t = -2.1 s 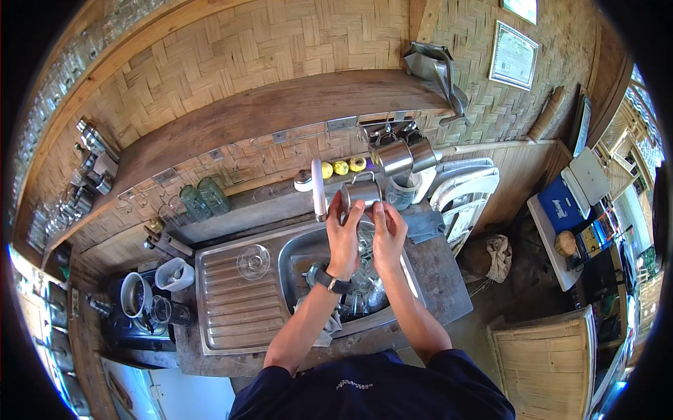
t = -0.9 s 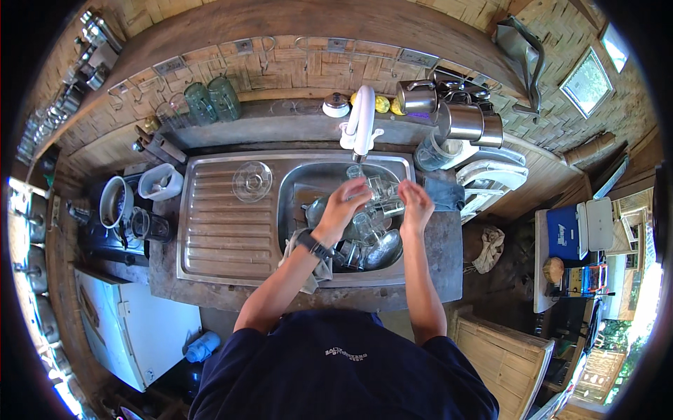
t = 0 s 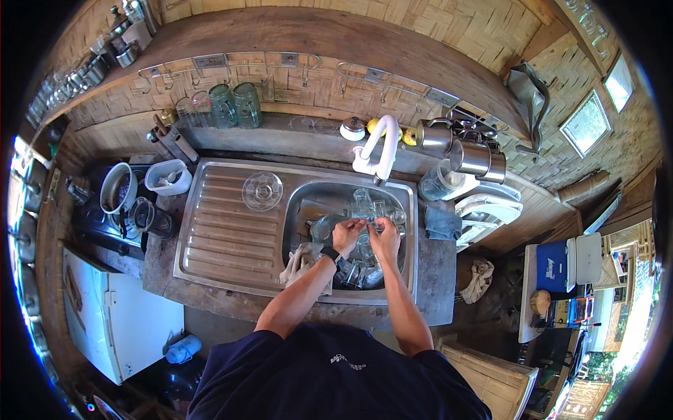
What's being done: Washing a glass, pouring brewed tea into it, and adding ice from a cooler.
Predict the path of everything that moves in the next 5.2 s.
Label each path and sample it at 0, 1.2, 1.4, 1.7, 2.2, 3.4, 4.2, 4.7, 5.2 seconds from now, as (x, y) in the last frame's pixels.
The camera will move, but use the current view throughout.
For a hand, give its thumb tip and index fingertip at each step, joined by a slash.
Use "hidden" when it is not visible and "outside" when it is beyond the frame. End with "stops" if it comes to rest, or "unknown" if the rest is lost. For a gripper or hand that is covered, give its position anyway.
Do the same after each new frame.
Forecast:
small clear drinking glass: (365, 228) (276, 242) (279, 247) (280, 239) (268, 234) (301, 251) (299, 260) (298, 265) (278, 239)
beige dish cloth: (304, 267) (302, 273) (302, 280) (308, 295) (322, 285) (295, 303) (309, 303) (304, 306) (315, 263)
left hand: (363, 221)/(364, 223) (283, 241)/(277, 235) (273, 238)/(280, 238) (274, 233)/(280, 231) (255, 226)/(267, 226) (283, 265)/(295, 228) (279, 226)/(303, 245) (289, 260)/(296, 256) (252, 227)/(275, 231)
right hand: (369, 226)/(377, 222) (314, 282)/(309, 272) (314, 290)/(319, 282) (315, 274)/(326, 277) (357, 283)/(336, 271) (310, 268)/(306, 261) (293, 272)/(298, 270) (325, 239)/(302, 258) (323, 249)/(326, 248)

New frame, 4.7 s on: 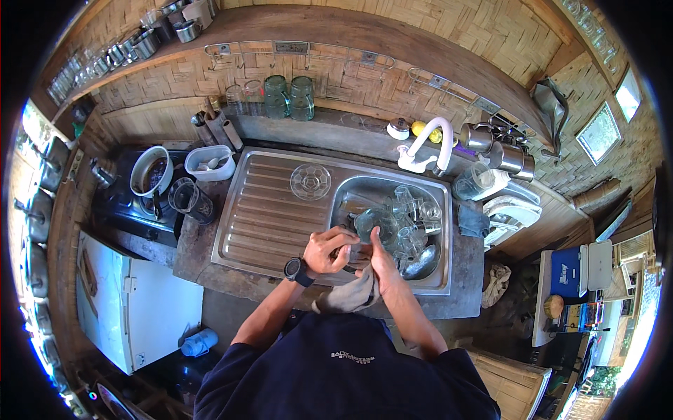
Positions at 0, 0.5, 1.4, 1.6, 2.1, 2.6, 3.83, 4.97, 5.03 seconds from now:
small clear drinking glass: (352, 250) (330, 226) (312, 229) (316, 231) (328, 228) (334, 237) (339, 240) (336, 232) (340, 232)
beige dish cloth: (350, 293) (371, 248) (349, 259) (354, 255) (374, 276) (369, 265) (358, 275) (380, 266) (381, 269)
left hand: (347, 244)/(354, 240) (307, 213)/(326, 219) (292, 221)/(309, 225) (296, 221)/(312, 225) (307, 223)/(320, 224) (311, 228)/(329, 232) (320, 231)/(334, 232) (312, 226)/(334, 216) (313, 225)/(335, 216)
right hand: (379, 226)/(352, 246) (384, 232)/(384, 232) (368, 259)/(362, 255) (368, 257)/(359, 256) (392, 259)/(388, 268) (371, 268)/(364, 259) (375, 291)/(376, 292) (360, 270)/(368, 257) (361, 271)/(368, 257)

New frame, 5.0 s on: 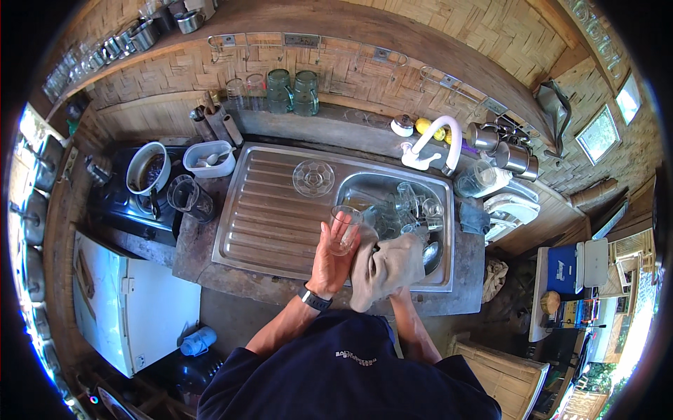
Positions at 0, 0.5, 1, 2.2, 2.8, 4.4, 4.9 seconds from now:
small clear drinking glass: (344, 230) (363, 221) (358, 227) (361, 245) (358, 243) (355, 251) (355, 256)
beige dish cloth: (385, 267) (380, 236) (364, 253) (369, 264) (366, 259) (379, 234) (375, 233)
left hand: (317, 224)/(338, 214) (357, 243)/(353, 220) (331, 207)/(367, 198) (366, 242)/(365, 242) (363, 249)/(359, 247) (341, 240)/(356, 254) (340, 246)/(357, 247)
right hand: (365, 269)/(372, 255) (365, 247)/(365, 234) (361, 245)/(365, 230) (380, 227)/(367, 231) (373, 223)/(362, 233) (369, 240)/(370, 235) (367, 245)/(367, 239)

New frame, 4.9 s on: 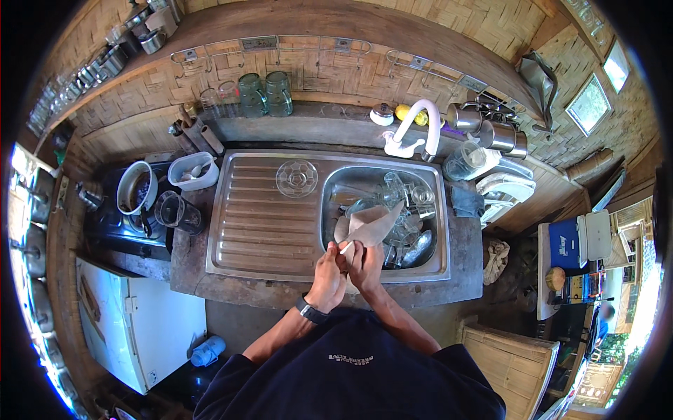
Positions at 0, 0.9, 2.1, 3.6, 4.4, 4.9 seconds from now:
small clear drinking glass: (346, 253) (352, 229) (346, 247) (353, 241) (354, 254) (351, 254)
beige dish cloth: (365, 228) (366, 223) (352, 231) (379, 232) (350, 288) (351, 292)
left hand: (330, 244)/(347, 243) (328, 240)/(341, 235) (340, 246)/(349, 246) (349, 230)/(346, 243) (353, 252)/(348, 265) (358, 259)/(345, 273)
right hand: (357, 240)/(357, 235) (360, 241)/(357, 226) (366, 226)/(367, 218) (361, 251)/(364, 239) (356, 244)/(344, 244) (351, 249)/(339, 246)

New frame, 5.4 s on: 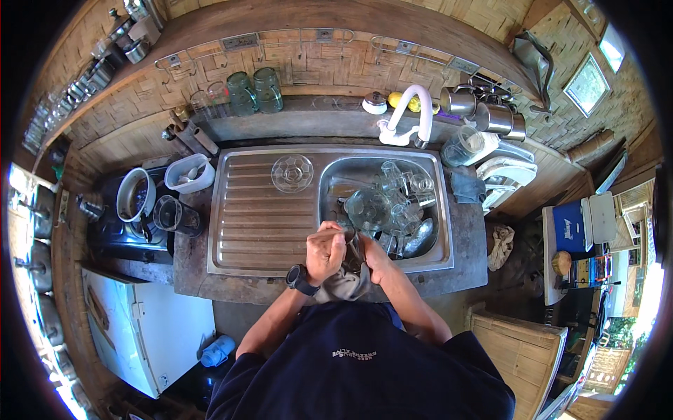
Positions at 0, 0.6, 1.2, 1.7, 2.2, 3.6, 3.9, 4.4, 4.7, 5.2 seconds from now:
small clear drinking glass: (350, 248) (330, 237) (342, 244) (337, 235) (340, 244) (349, 248) (349, 242) (349, 236) (341, 235) (313, 216)
beige dish cloth: (347, 282) (359, 255) (348, 255) (352, 253) (344, 280) (346, 281) (362, 251) (344, 273) (353, 256) (363, 255)
left hand: (340, 233)/(339, 252) (338, 240)/(329, 219) (336, 247)/(349, 230) (309, 223)/(308, 197) (338, 228)/(338, 232) (339, 240)/(343, 234) (333, 215)/(345, 233) (334, 231)/(340, 217) (337, 223)/(337, 226) (314, 215)/(308, 208)
right hand: (354, 233)/(340, 239) (389, 232)/(375, 230) (322, 280)/(327, 246) (332, 258)/(334, 233) (361, 227)/(332, 235) (362, 228)/(342, 239) (350, 248)/(349, 246) (366, 228)/(349, 230) (345, 249)/(338, 242) (396, 237)/(377, 232)

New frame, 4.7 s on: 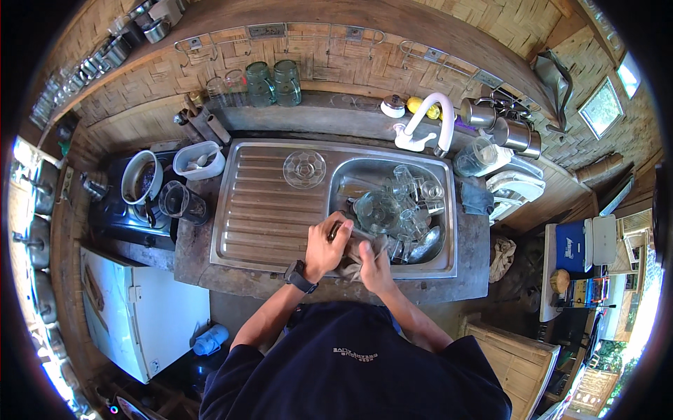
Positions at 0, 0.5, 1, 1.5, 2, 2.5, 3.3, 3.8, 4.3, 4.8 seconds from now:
small clear drinking glass: (350, 235) (323, 214) (348, 239) (339, 235) (359, 237) (364, 237) (361, 230) (360, 237) (347, 231) (355, 243)
beige dish cloth: (361, 257) (371, 256) (357, 263) (365, 248) (354, 275) (353, 279) (361, 256) (356, 271) (383, 231) (386, 234)
left hand: (348, 223)/(347, 226) (325, 213)/(318, 205) (345, 237)/(339, 228) (330, 215)/(336, 223) (351, 237)/(359, 225) (355, 225)/(361, 224) (354, 215)/(360, 217) (362, 244)/(355, 227) (374, 248)/(355, 220) (382, 255)/(362, 229)
right hand: (354, 250)/(346, 242) (406, 241)/(386, 234) (373, 218)/(367, 220) (340, 270)/(348, 251) (376, 243)/(356, 237) (384, 224)/(371, 230) (369, 232)/(366, 234) (381, 217)/(359, 231) (359, 232)/(362, 224) (366, 242)/(374, 226)

